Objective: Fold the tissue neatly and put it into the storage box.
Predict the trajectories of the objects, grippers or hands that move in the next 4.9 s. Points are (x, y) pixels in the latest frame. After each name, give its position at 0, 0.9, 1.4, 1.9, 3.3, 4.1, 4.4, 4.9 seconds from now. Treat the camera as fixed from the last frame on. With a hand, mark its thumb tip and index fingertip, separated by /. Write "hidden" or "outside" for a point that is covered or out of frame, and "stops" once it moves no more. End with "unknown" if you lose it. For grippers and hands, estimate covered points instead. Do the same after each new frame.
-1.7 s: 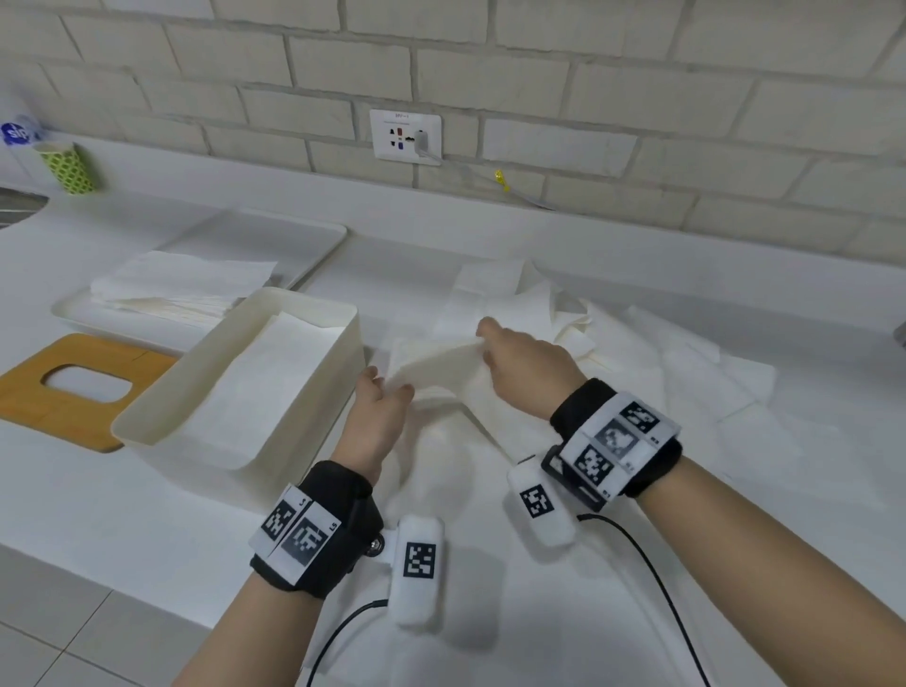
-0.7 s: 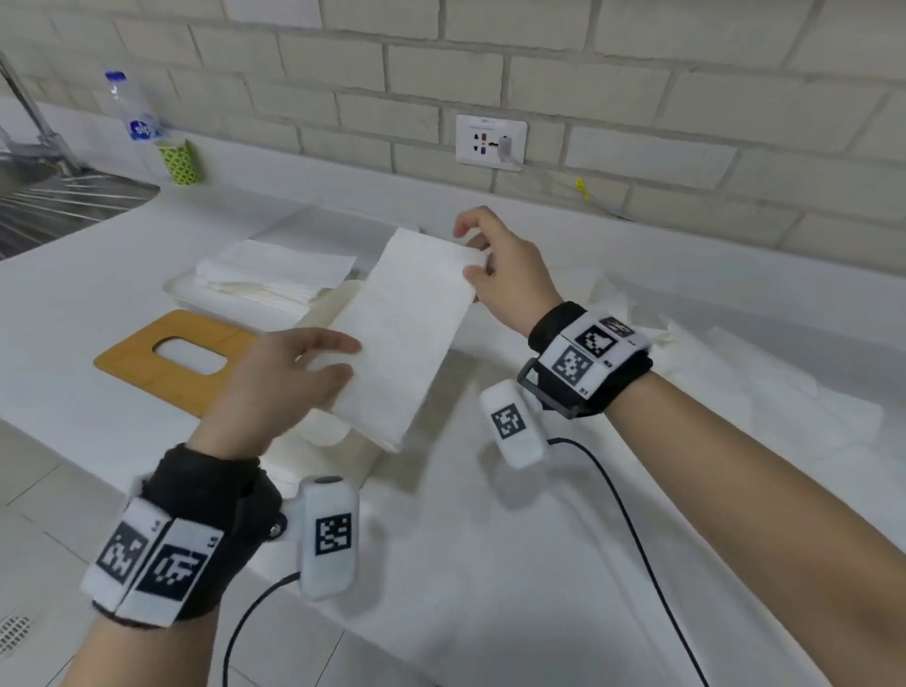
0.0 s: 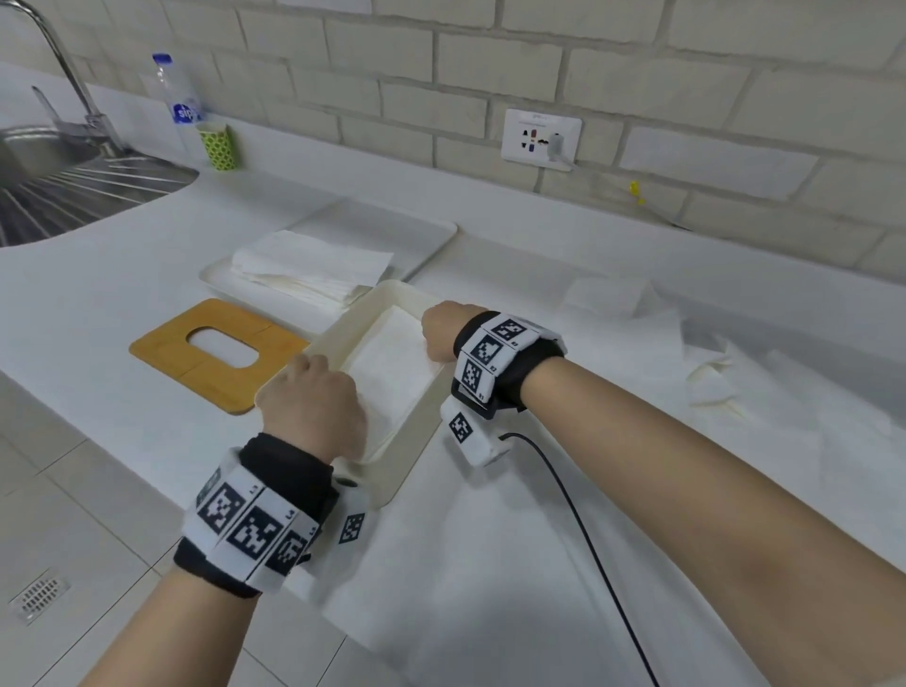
white tissue sheets: hidden hidden hidden (709, 458) (782, 402) (804, 423) (818, 421) (687, 417)
left hand: (348, 399)/(337, 405) (394, 421)/(399, 387) (396, 411)/(406, 398) (672, 469)/(677, 443) (719, 394)/(751, 399) (772, 421)/(756, 403) (756, 458)/(743, 462) (645, 386)/(669, 388)
right hand: (441, 337)/(446, 348) (414, 388)/(392, 339) (414, 349)/(406, 332) (706, 507)/(724, 462) (807, 418)/(799, 400) (827, 355)/(808, 347) (869, 291)/(850, 284) (741, 363)/(768, 348)

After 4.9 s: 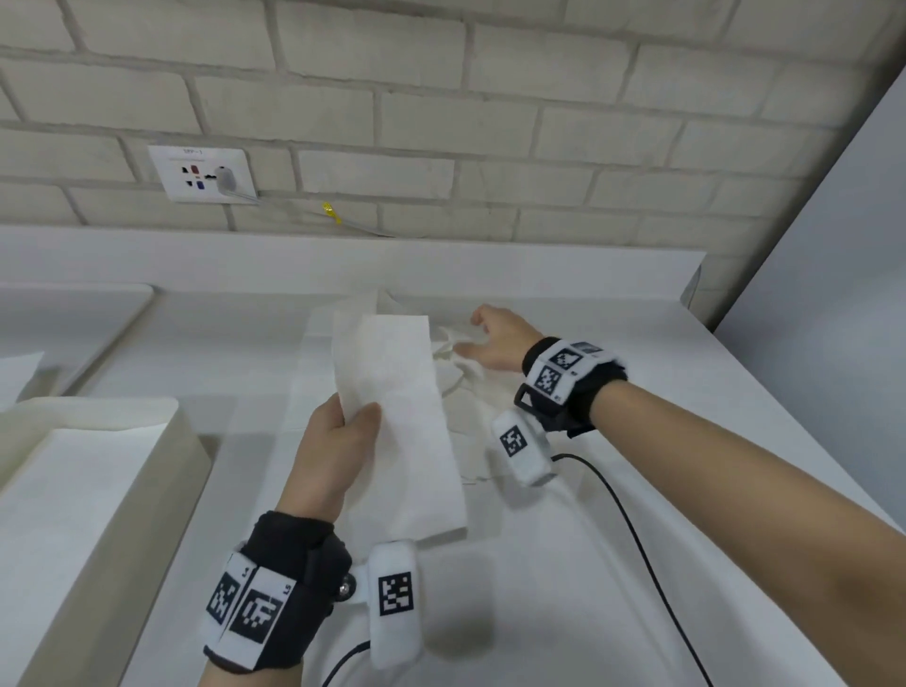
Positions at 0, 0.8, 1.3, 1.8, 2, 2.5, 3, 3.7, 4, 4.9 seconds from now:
white tissue sheets: (403, 425) (384, 435) (389, 435) (384, 434) (380, 429) (460, 413) (484, 379) (451, 383) (409, 371) (426, 422)
white tissue: hidden hidden (462, 336) (478, 329) (495, 278) (466, 350) (486, 364) hidden hidden hidden
left hand: (371, 406)/(393, 398) (358, 437)/(372, 390) (360, 426)/(352, 372) (350, 429)/(355, 350) (346, 420)/(358, 364) (447, 385)/(467, 378) (446, 382)/(419, 436) (410, 349)/(433, 348) (379, 352)/(403, 343) (401, 404)/(403, 388)
right hand: (451, 346)/(470, 325) (430, 358)/(464, 351) (465, 359)/(489, 351) (486, 308)/(493, 320) (508, 254)/(507, 255) (476, 319)/(477, 307) (516, 279)/(505, 266) (460, 377)/(457, 346) (459, 394)/(448, 390) (459, 415)/(456, 401)

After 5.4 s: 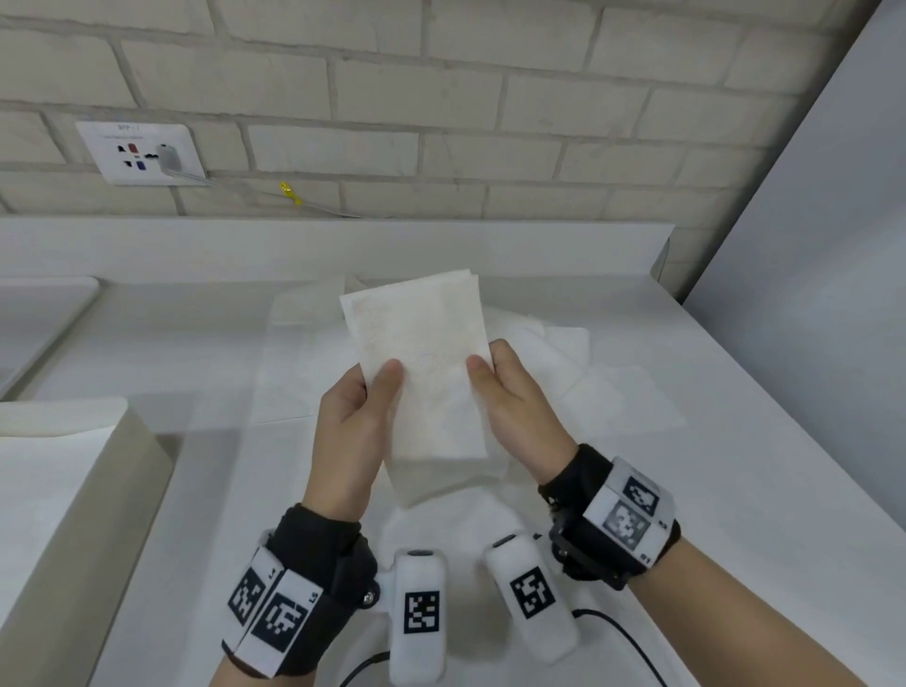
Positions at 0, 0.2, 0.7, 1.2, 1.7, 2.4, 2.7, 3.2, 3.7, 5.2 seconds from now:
white tissue sheets: (425, 382) (433, 369) (424, 396) (403, 409) (443, 450) (437, 468) (397, 452) (428, 402) (432, 408) (341, 399)
white tissue: hidden hidden (518, 356) (521, 366) (449, 345) (454, 329) (464, 315) (428, 388) hidden hidden
left hand: (393, 359)/(418, 367) (406, 355)/(428, 359) (396, 390)/(414, 349) (395, 403)/(363, 346) (426, 350)/(430, 336) (419, 375)/(409, 359) (406, 378)/(401, 354) (411, 361)/(429, 380) (400, 389)/(322, 293) (321, 434)/(302, 394)
right hand: (467, 355)/(473, 372) (475, 358)/(488, 377) (535, 357)/(558, 339) (542, 335)/(540, 337) (484, 310)/(476, 293) (500, 271)/(543, 225) (491, 261)/(494, 242) (438, 297)/(459, 275) (443, 410)/(435, 358) (367, 417)/(367, 395)

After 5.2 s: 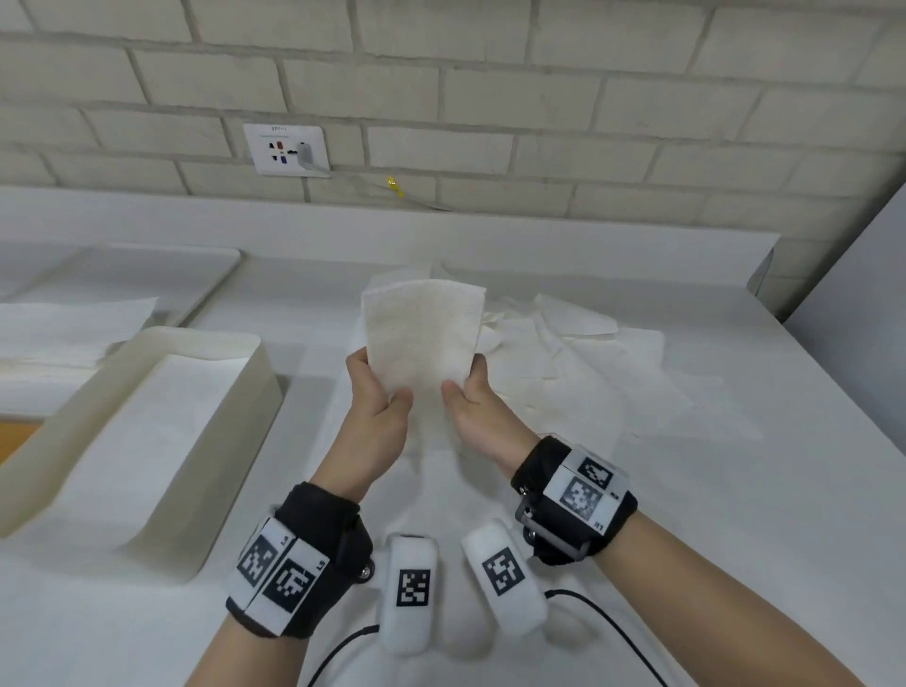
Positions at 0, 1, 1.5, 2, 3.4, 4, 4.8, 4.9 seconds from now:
white tissue sheets: (422, 354) (406, 382) (401, 412) (393, 403) (158, 379) (142, 437) (156, 414) (156, 414)
left hand: (403, 381)/(392, 345) (356, 346)/(331, 308) (365, 415)/(369, 389) (354, 406)/(368, 385) (74, 419)/(100, 396) (96, 499)/(106, 491) (171, 409)/(194, 384) (251, 378)/(271, 364)
right hand: (442, 373)/(444, 356) (437, 377)/(424, 352) (460, 378)/(440, 369) (457, 369)/(437, 367) (272, 271)/(235, 262) (229, 360)/(233, 374) (289, 335)/(285, 330) (358, 347)/(361, 342)

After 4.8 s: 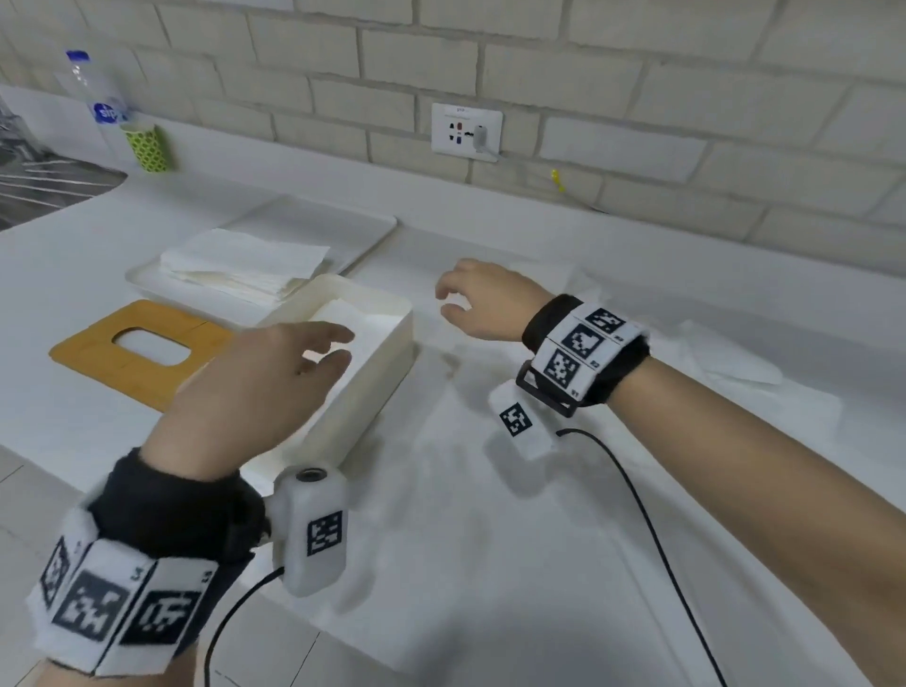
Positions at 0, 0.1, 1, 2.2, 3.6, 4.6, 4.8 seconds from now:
white creased tissue sheets: hidden hidden (586, 416) (583, 384) (637, 332) (587, 360) (598, 379)
left hand: (349, 344)/(367, 328) (419, 335)/(436, 327) (565, 434)/(581, 393) (572, 324)/(582, 328) (552, 344)/(590, 360) (576, 355)/(596, 362) (596, 374)/(609, 383)
right hand: (442, 304)/(437, 299) (500, 331)/(501, 327) (616, 419)/(611, 417) (637, 349)/(624, 332) (700, 324)/(707, 307) (647, 379)/(641, 378) (623, 374)/(661, 367)

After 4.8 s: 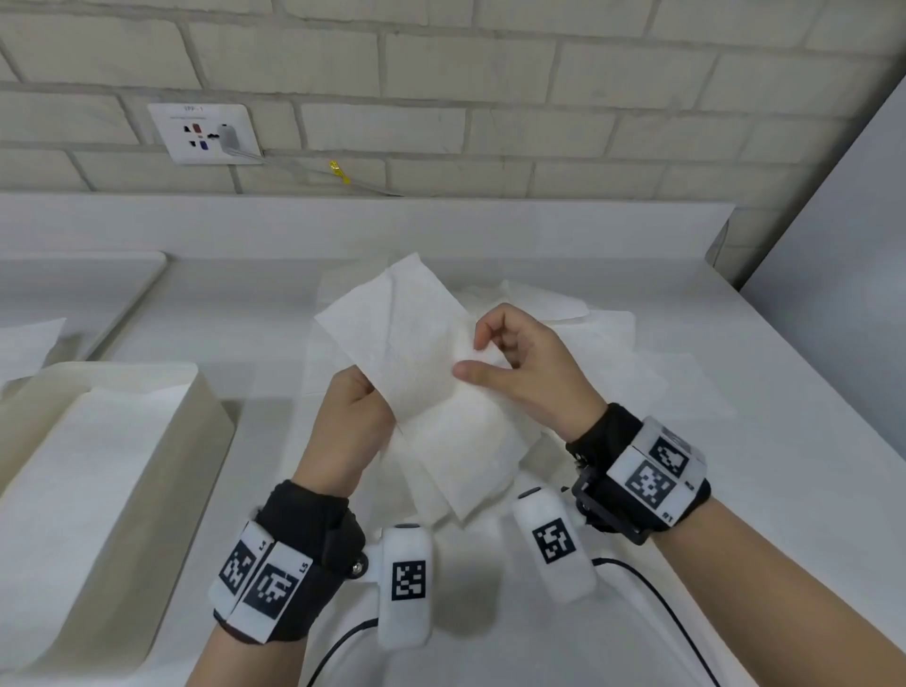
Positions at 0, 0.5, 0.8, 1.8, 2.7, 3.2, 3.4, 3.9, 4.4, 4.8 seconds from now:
white creased tissue sheets: (428, 385) (426, 381) (427, 393) (457, 419) (509, 422) (504, 425) (503, 429) (498, 433) (486, 430) (452, 389)
white crumpled tissue: (606, 347) (606, 347) (606, 347) (606, 347) (606, 347) (606, 347) (629, 360) (643, 352) (661, 317) (580, 347)
left hand: (425, 380)/(437, 387) (349, 325)/(409, 335) (412, 354)/(424, 361) (437, 361)/(442, 385) (484, 374)/(500, 379) (469, 387)/(494, 379) (468, 390)/(493, 383) (464, 405)/(468, 362) (445, 411)/(476, 370) (455, 345)/(461, 335)
right hand: (450, 370)/(479, 353) (453, 368)/(465, 363) (450, 361)/(471, 310) (442, 332)/(457, 338) (574, 306)/(575, 317) (630, 385)/(653, 352) (643, 389)/(655, 372) (653, 353)/(665, 357) (649, 287)/(651, 296) (582, 315)/(580, 322)

